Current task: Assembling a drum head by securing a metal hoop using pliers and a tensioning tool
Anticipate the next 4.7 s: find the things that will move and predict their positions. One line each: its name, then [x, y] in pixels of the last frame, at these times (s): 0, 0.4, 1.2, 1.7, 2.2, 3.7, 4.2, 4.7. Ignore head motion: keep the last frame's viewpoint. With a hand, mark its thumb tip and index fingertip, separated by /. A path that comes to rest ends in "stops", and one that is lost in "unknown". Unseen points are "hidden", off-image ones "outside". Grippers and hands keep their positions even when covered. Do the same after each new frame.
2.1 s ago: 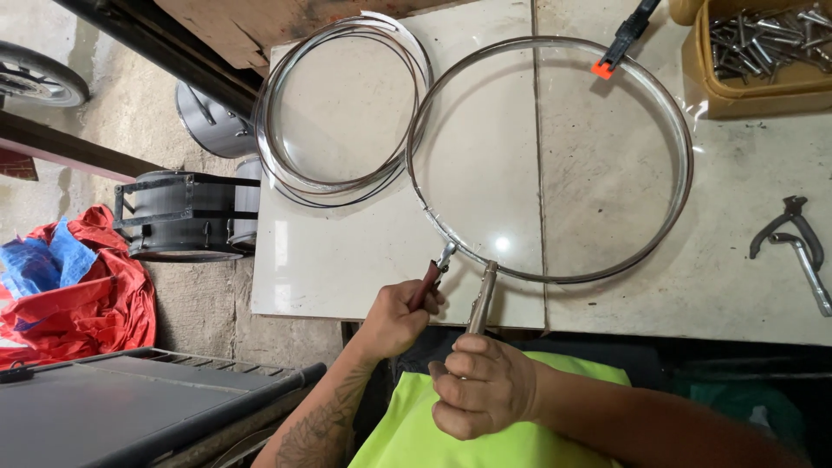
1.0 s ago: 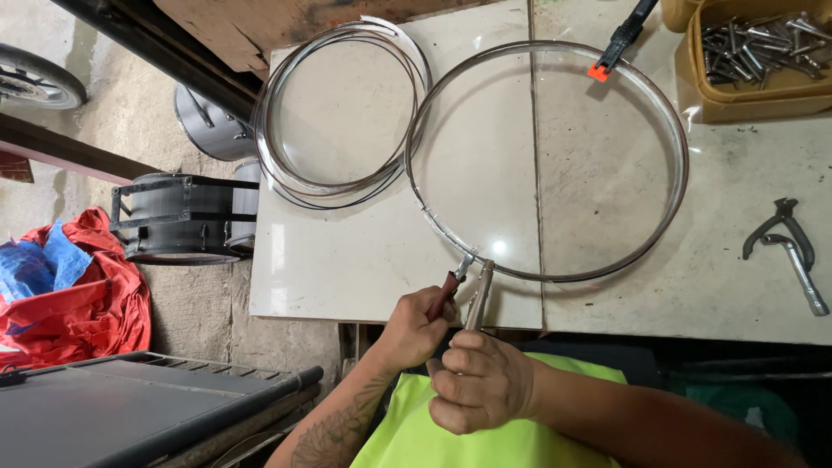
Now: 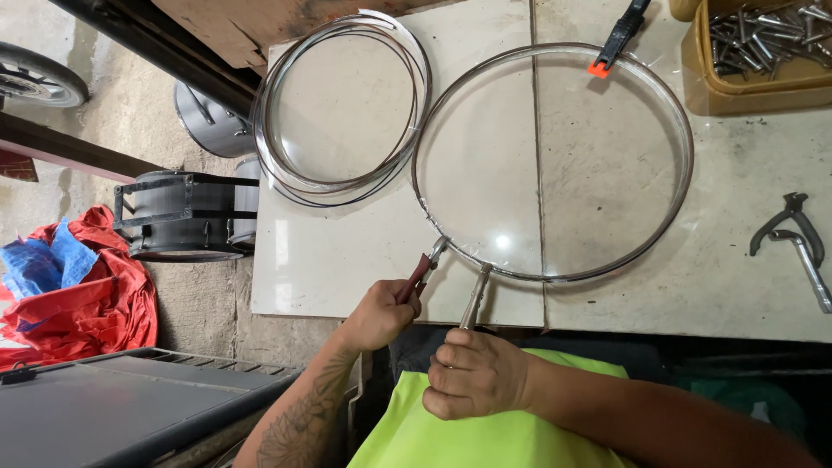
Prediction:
metal hoop with clear drum film: [553, 162] [552, 161] [555, 159] [557, 168] [562, 162] [579, 172] stops
red-handled pliers: [422, 270] [427, 277] [414, 274] [414, 283] [421, 279] [452, 278] [460, 281] [463, 283]
silver locking pliers: [472, 309] [471, 308] [475, 308] [457, 316] [463, 312] [512, 338] stops
black spring clamp with orange tips: [621, 35] [620, 35] [623, 34] [623, 43] [638, 34] [673, 26] stops
left hand: [406, 316]/[404, 316] [408, 325]/[416, 325] [397, 322]/[406, 319] [401, 331]/[423, 322] [419, 330]/[440, 317] [442, 319]/[462, 312] [449, 318]/[447, 323] [446, 321]/[449, 326]
right hand: [437, 373]/[436, 395] [436, 374]/[434, 394] [437, 374]/[435, 397] [410, 382]/[405, 397] [413, 404]/[409, 414] [453, 410]/[485, 434] [450, 415]/[487, 444] [445, 414]/[482, 450]

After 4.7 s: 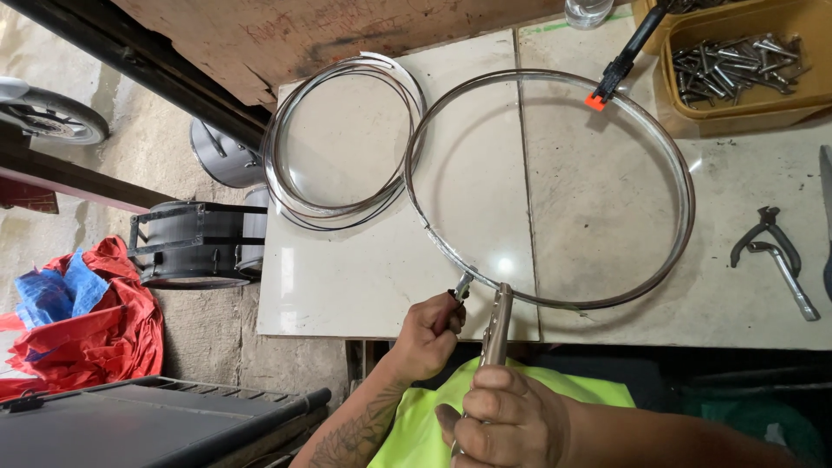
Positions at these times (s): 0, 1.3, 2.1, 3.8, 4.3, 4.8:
metal hoop with clear drum film: [549, 187] [554, 185] [541, 183] [568, 142] [609, 177] [608, 158]
red-handled pliers: [458, 295] [434, 282] [418, 277] stops
silver locking pliers: [495, 343] [508, 343] [467, 321] [449, 332] [447, 320] [451, 317]
black spring clamp with orange tips: [623, 61] [622, 56] [604, 53] hidden hidden hidden
left hand: [443, 332]/[446, 337] [426, 325]/[433, 328] [473, 341]/[476, 350] [453, 358]/[451, 340] [456, 350]/[463, 340] [462, 344]/[475, 333]
right hand: [438, 414]/[474, 447] [457, 411]/[490, 435] [434, 386]/[415, 401] unknown

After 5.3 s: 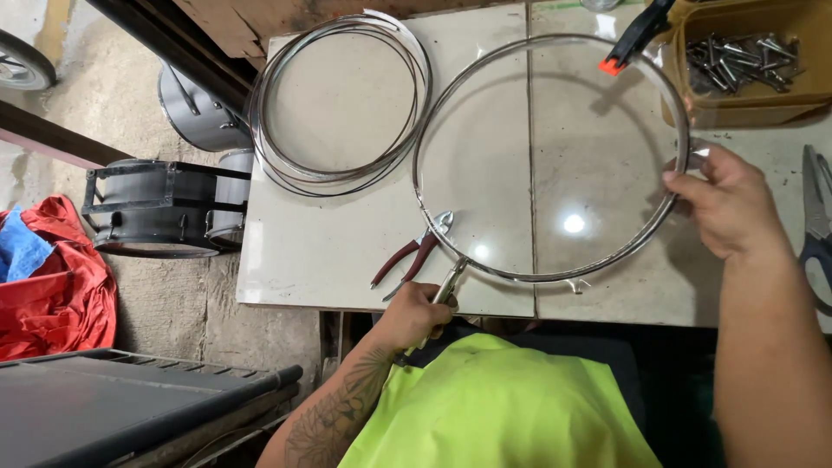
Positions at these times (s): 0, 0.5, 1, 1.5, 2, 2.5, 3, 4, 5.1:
silver locking pliers: [443, 294] [454, 289] [460, 289] [462, 295] [485, 308] [489, 304] [491, 305] [480, 295] [486, 282]
black spring clamp with orange tips: [638, 32] [624, 50] [625, 43] stops
left hand: [449, 316]/[446, 319] [461, 308]/[457, 314] [474, 304]/[470, 308] [457, 328]/[479, 308] [481, 347]/[500, 296] [486, 343]/[503, 302] [493, 338]/[505, 320] [485, 324]/[486, 318] [491, 299]/[472, 312]
right hand: [668, 178]/[676, 152] [529, 300]/[528, 290] [515, 255]/[515, 263] [515, 248]/[519, 259] [516, 239]/[523, 255] [515, 240]/[524, 255] [513, 241]/[520, 258] [482, 356]/[477, 345] [448, 353]/[436, 353]

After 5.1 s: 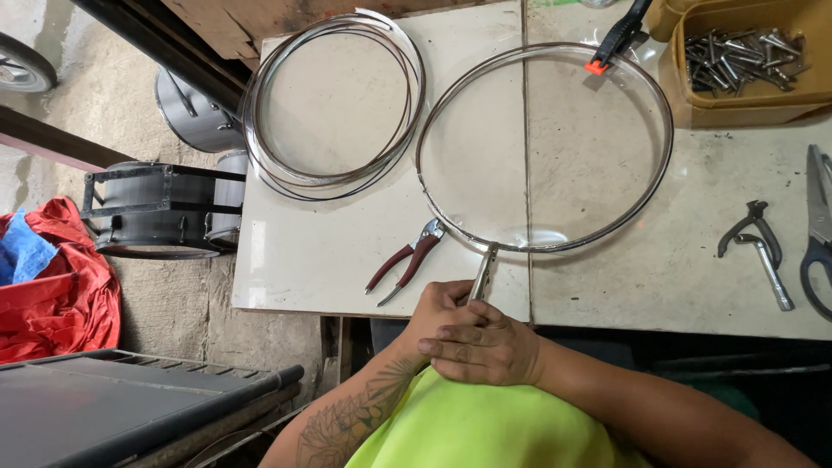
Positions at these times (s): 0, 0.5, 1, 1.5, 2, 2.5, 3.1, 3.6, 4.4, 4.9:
red-handled pliers: [411, 257] [414, 254] [424, 267] [438, 260] [438, 262] [430, 263] [440, 266] [433, 265] [443, 271] [439, 273]
silver locking pliers: [478, 286] [483, 294] [476, 291] [476, 292] [477, 299] [473, 297] [468, 299] [465, 297] [466, 299] [459, 299]
black spring clamp with orange tips: [620, 34] [630, 39] [646, 40] [646, 40] [653, 42] [652, 46] [651, 49] [654, 48] [655, 51] [648, 55]
left hand: [484, 303]/[465, 316] [406, 283]/[394, 261] [426, 295]/[431, 291] [436, 296]/[449, 256] [430, 296]/[450, 293] [422, 299]/[424, 305] [429, 302]/[455, 278] [423, 303]/[426, 307] [433, 306]/[445, 304] [428, 315]/[450, 297]
right hand: [440, 358]/[427, 358] [451, 353]/[453, 375] [433, 351]/[430, 382] [432, 353]/[430, 389] [427, 360]/[429, 398] [423, 359]/[424, 392] [419, 360]/[420, 395] stops

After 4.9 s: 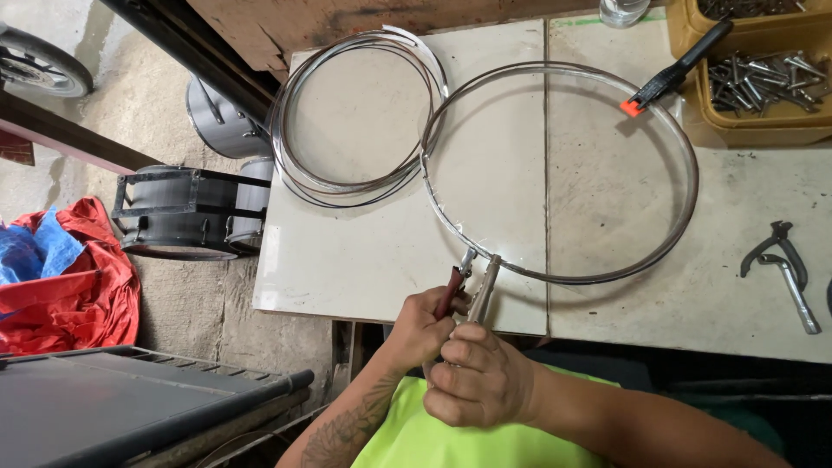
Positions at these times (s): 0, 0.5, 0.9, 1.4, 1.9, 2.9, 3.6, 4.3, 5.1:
red-handled pliers: [456, 281] [465, 286] [453, 287] [428, 277] [444, 276] [442, 276] [443, 274] [435, 274] [431, 273]
silver locking pliers: [480, 304] [480, 305] [473, 306] [476, 309] [489, 316] [491, 318] [493, 321] [489, 313] [483, 309]
black spring clamp with orange tips: [671, 74] [673, 73] [661, 76] [663, 78] [678, 75] [690, 80] [698, 80] [691, 73] [679, 75]
left hand: [444, 322]/[466, 305] [456, 318]/[459, 321] [435, 333]/[455, 325] [414, 320]/[431, 313] [436, 312]/[455, 309] [436, 311]/[433, 314] [432, 312]/[448, 307] [421, 321]/[426, 323] [406, 320]/[413, 322]
right hand: [437, 364]/[434, 395] [438, 366]/[434, 394] [437, 370]/[432, 392] [437, 373]/[436, 394] [440, 374]/[445, 408] [443, 380]/[450, 418] [446, 377]/[451, 416] [443, 373]/[446, 404] [442, 381]/[441, 398]

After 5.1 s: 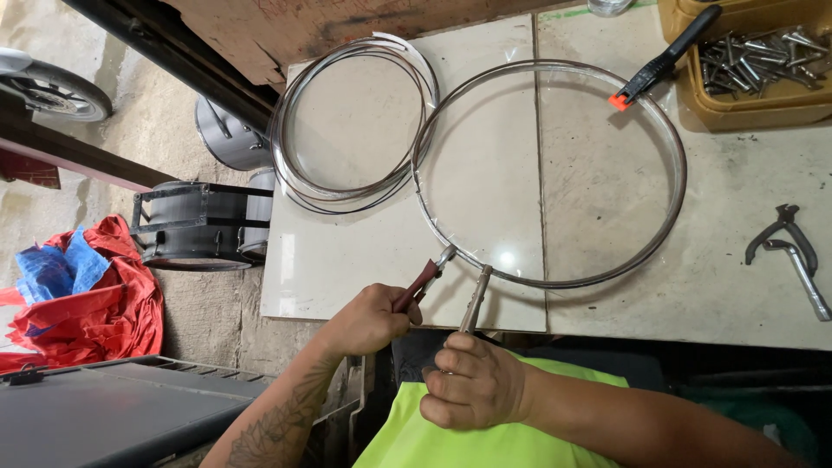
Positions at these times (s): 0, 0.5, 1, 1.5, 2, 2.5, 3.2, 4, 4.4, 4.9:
red-handled pliers: [426, 276] [429, 279] [440, 288] [412, 266] [428, 264] [426, 264] [409, 264] stops
silver locking pliers: [472, 311] [472, 312] [471, 313] [479, 318] [483, 320] [485, 318] [485, 318] [453, 299] stops
black spring clamp with orange tips: [659, 65] [655, 68] [652, 68] [658, 67] [660, 67] [661, 65] [664, 66] [645, 54] stops
left hand: [402, 324]/[410, 325] [407, 327]/[414, 330] [417, 334]/[416, 336] [403, 315]/[424, 293] [419, 307]/[438, 299] [418, 305]/[418, 310] [395, 294]/[403, 292] [451, 325]/[454, 332] [461, 311]/[460, 324] [464, 313]/[460, 324]
right hand: [432, 384]/[433, 400] [435, 381]/[433, 399] [432, 380]/[434, 397] [432, 378]/[439, 404] [437, 381]/[445, 410] [439, 379]/[445, 410] [440, 376]/[447, 407] [439, 370]/[416, 359] [528, 288]/[535, 271] [514, 256]/[520, 263]

